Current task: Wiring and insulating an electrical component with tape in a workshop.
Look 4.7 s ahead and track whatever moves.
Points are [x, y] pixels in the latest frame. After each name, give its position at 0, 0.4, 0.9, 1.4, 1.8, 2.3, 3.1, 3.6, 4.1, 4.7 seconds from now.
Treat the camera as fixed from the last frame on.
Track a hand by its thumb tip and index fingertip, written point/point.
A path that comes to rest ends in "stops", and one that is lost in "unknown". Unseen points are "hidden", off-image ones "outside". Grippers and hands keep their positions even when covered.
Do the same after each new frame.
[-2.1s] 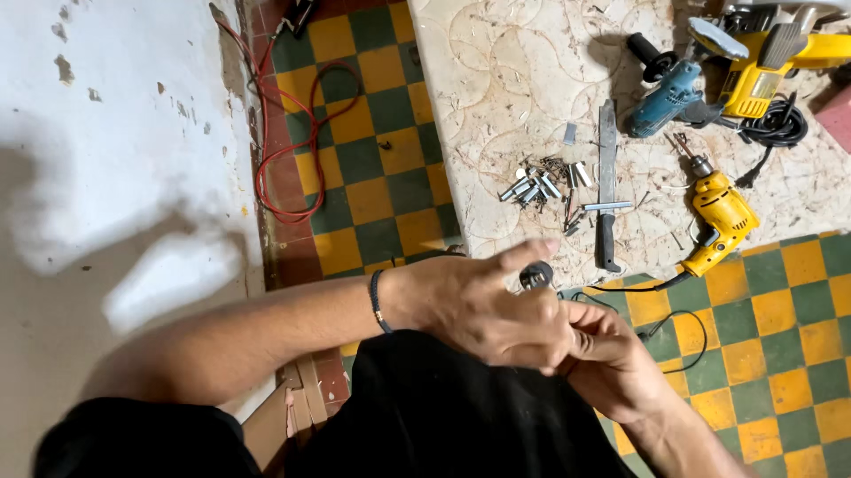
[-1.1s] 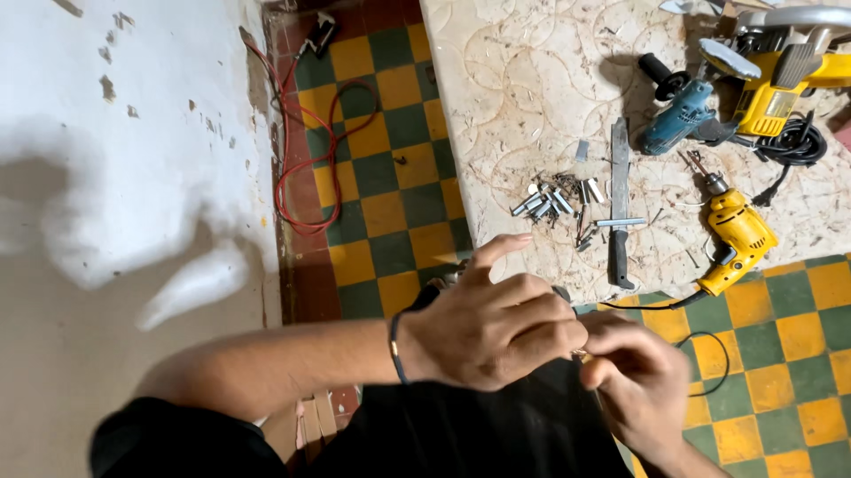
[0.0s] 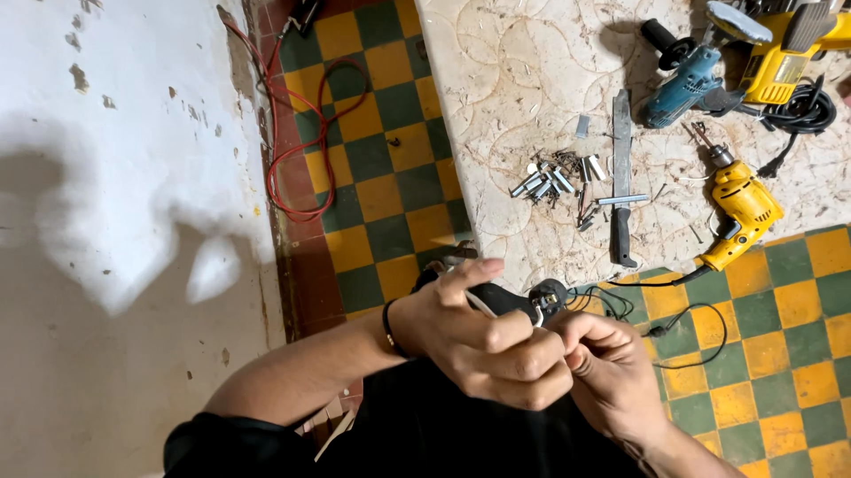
black round electrical socket: [547, 297] [549, 290] [571, 292] [581, 311] [571, 329] [583, 329] [591, 270] [613, 287] [634, 303] hidden
white electrical wire: [489, 311] [526, 315] [581, 320] [555, 329] [571, 350] [591, 376] [546, 299] [549, 311] [562, 319] [554, 306]
left hand: [565, 345]/[561, 355] [568, 326]/[566, 325] [569, 330]/[576, 325] [586, 354]/[583, 365] [590, 365]/[586, 378] [586, 372]/[571, 378] [593, 338]/[601, 337] [594, 369]/[599, 390] [587, 359]/[595, 351] [577, 337]/[587, 325]
right hand: [565, 350]/[564, 358] [594, 345]/[593, 339] [593, 336]/[599, 340] [604, 358]/[603, 373] [606, 382]/[609, 384] [627, 375]/[632, 373] [578, 370]/[582, 345] [582, 400]/[582, 383] [598, 365]/[604, 365] [586, 315]/[594, 325]

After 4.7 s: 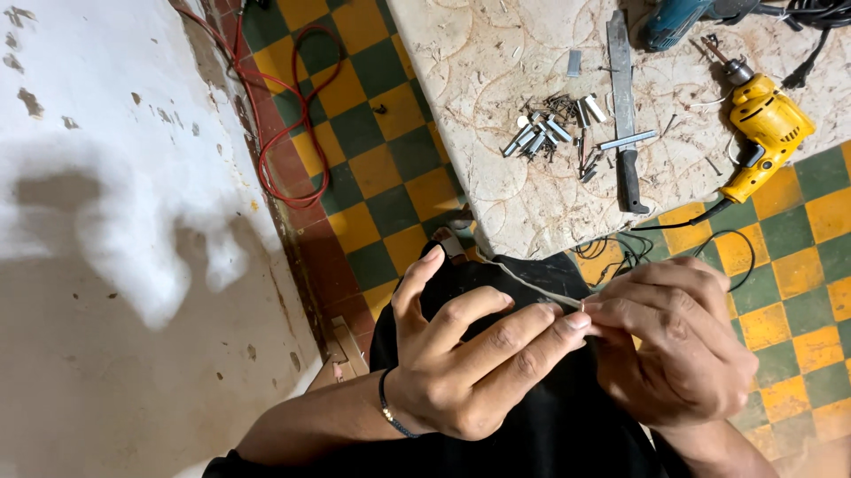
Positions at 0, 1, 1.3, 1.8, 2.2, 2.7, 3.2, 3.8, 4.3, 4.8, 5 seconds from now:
black round electrical socket: hidden [634, 288] [619, 296] [618, 300] hidden hidden hidden hidden hidden hidden hidden
white electrical wire: [545, 292] [545, 300] [533, 307] [565, 328] [543, 303] [543, 321] [566, 359] [562, 348] [570, 339] [579, 378] [575, 378]
left hand: [571, 327]/[578, 315] [529, 370]/[542, 356] [543, 376]/[546, 360] [574, 382]/[540, 349] [557, 347]/[557, 347] [538, 355]/[555, 356] [559, 379]/[552, 367] [561, 371]/[555, 366] [564, 350]/[557, 356] [594, 373]/[577, 361] [592, 393]/[579, 370]
right hand: [585, 298]/[593, 310] [582, 375]/[568, 371] [585, 396]/[573, 365] [576, 365]/[591, 364] [579, 327]/[580, 321] [579, 385]/[589, 367] [584, 401]/[667, 418] [578, 389]/[586, 375] [581, 384]/[579, 369] [596, 378]/[611, 369] [598, 386]/[604, 375]

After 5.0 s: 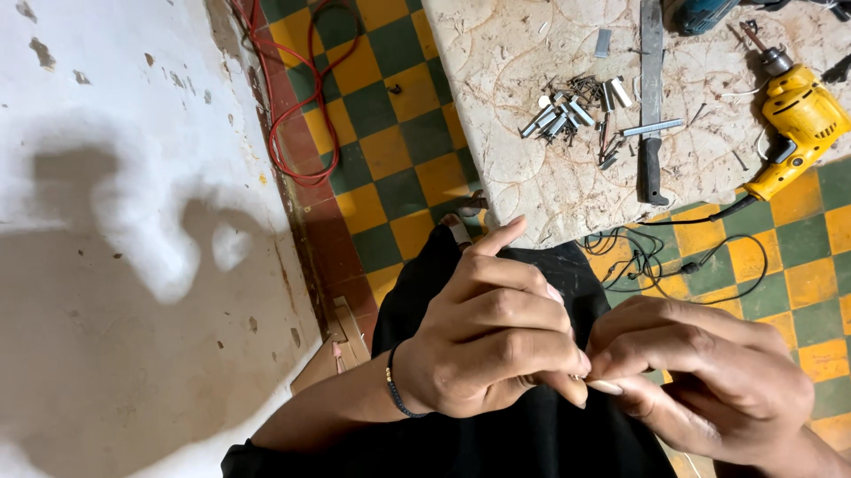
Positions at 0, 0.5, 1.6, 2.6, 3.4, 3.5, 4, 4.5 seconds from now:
black round electrical socket: hidden hidden hidden hidden [544, 357] [542, 360] [558, 372] [560, 374]
white electrical wire: [577, 366] [568, 362] [581, 328] [574, 337] [541, 328] [540, 329] [551, 342] [556, 339]
left hand: [593, 380]/[581, 356] [580, 368]/[561, 347] [595, 359]/[574, 312] [543, 318]/[568, 315] [537, 290]/[550, 278] [532, 297]/[543, 286] [547, 313]/[555, 295] [539, 318]/[521, 280]
right hand: [600, 378]/[608, 367] [590, 364]/[597, 349] [601, 349]/[606, 330] [601, 350]/[605, 308] [576, 316]/[556, 298] [569, 311]/[547, 308] [571, 320]/[559, 310] [589, 312]/[578, 304]

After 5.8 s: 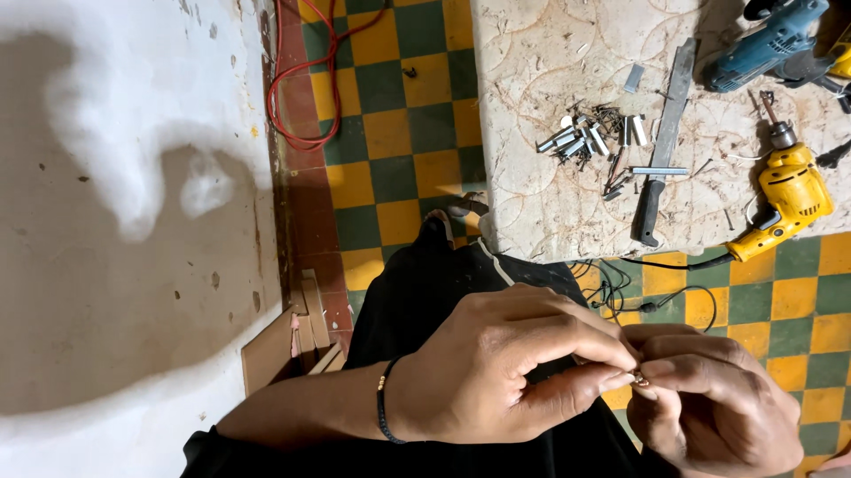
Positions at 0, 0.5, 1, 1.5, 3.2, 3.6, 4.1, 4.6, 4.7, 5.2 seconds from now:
black round electrical socket: hidden hidden hidden hidden hidden hidden [643, 431] [715, 383] [728, 374] [793, 331]
white electrical wire: [504, 274] [488, 276] [500, 279] [496, 288] hidden hidden [646, 411] [705, 348] [718, 333] [804, 266]
left hand: [606, 381]/[623, 365] [609, 389]/[616, 374] [605, 392]/[628, 383] [589, 416]/[616, 410] [591, 385]/[590, 384] [657, 430]/[627, 376] [658, 396]/[680, 373] [715, 330]/[741, 334] [727, 317]/[754, 322] [829, 250]/outside
right hand: [640, 382]/[662, 371] [632, 395]/[662, 397] [654, 400]/[703, 390] [658, 452]/[672, 423] [664, 344]/[641, 322] [652, 409]/[656, 417] [659, 383]/[686, 376] [674, 357]/[636, 349] [692, 346]/[654, 353] [802, 278]/[736, 286]

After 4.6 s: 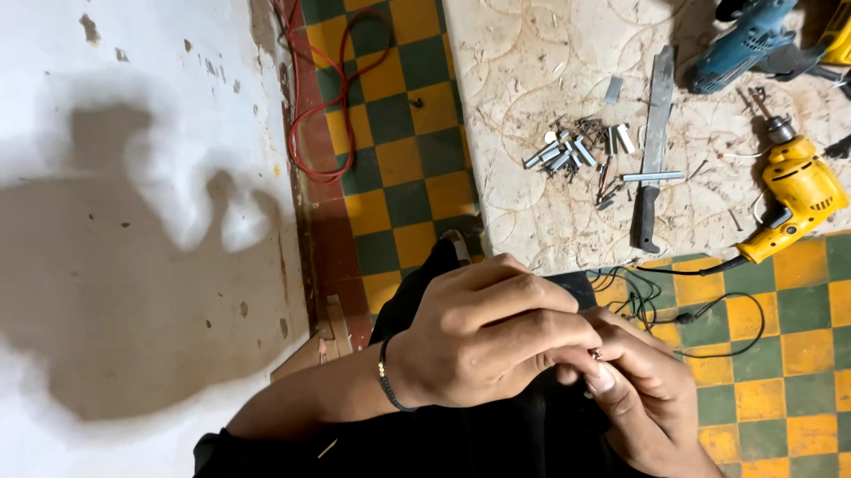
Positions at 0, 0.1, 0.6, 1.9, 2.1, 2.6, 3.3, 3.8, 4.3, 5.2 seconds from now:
black round electrical socket: [632, 394] [646, 385] [714, 340] [782, 305] [773, 309] [753, 233] [725, 227] [610, 218] [592, 209] [594, 198]
white electrical wire: [594, 355] [606, 339] [697, 275] [575, 198] [570, 201] [772, 202] [725, 184] [646, 230] [629, 227] [621, 235]
left hand: [586, 334]/[591, 334] [596, 322]/[602, 322] [695, 256]/[706, 237] [756, 251]/[753, 241] [745, 249]/[744, 241] [753, 257]/[714, 182] [697, 228]/[724, 214] [619, 204]/[628, 187] [610, 214]/[585, 202] [607, 201]/[589, 194]
right hand: [585, 368]/[555, 363] [600, 357]/[573, 367] [713, 287]/[663, 300] [746, 279]/[746, 303] [728, 286]/[741, 302] [797, 174]/[754, 211] [758, 175]/[715, 171] [645, 240]/[616, 214] [637, 237]/[631, 227] [663, 248]/[647, 223]

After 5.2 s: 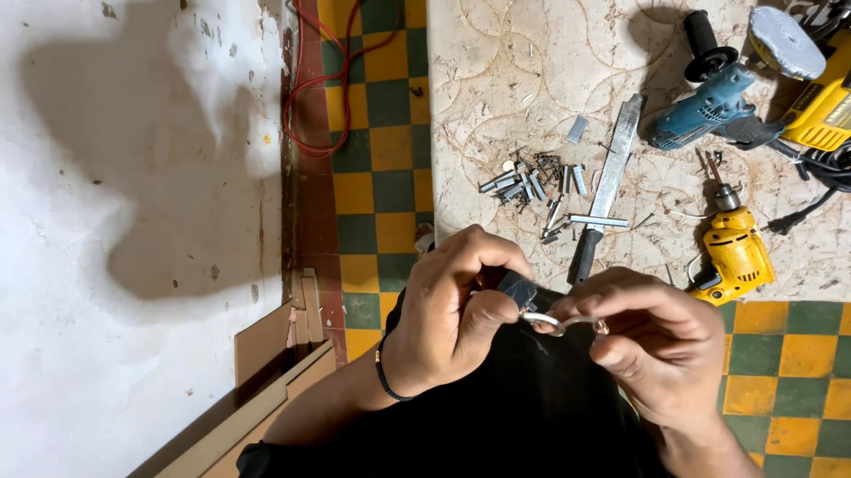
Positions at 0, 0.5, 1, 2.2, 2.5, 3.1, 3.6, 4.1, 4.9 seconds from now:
black round electrical socket: [515, 289] [560, 344] [547, 325] [557, 320] [566, 327] [566, 338] [559, 333] [550, 331] [554, 365]
white electrical wire: [558, 321] [596, 356] [579, 337] [438, 261] [444, 256] [533, 275] [540, 275] [495, 267] [502, 283]
left hand: [516, 307]/[522, 275] [576, 402]/[567, 312] [560, 362]/[546, 302] [568, 359]/[556, 303] [571, 370]/[554, 314] [574, 384]/[552, 327] [572, 380]/[544, 324] [559, 369]/[564, 313] [565, 411]/[554, 353]
right hand: [599, 350]/[591, 313] [603, 351]/[613, 342] [587, 337]/[597, 321] [586, 350]/[598, 328] [615, 367]/[595, 341] [613, 351]/[600, 342] [599, 344]/[592, 323] [599, 366]/[584, 337] [593, 371]/[607, 356]

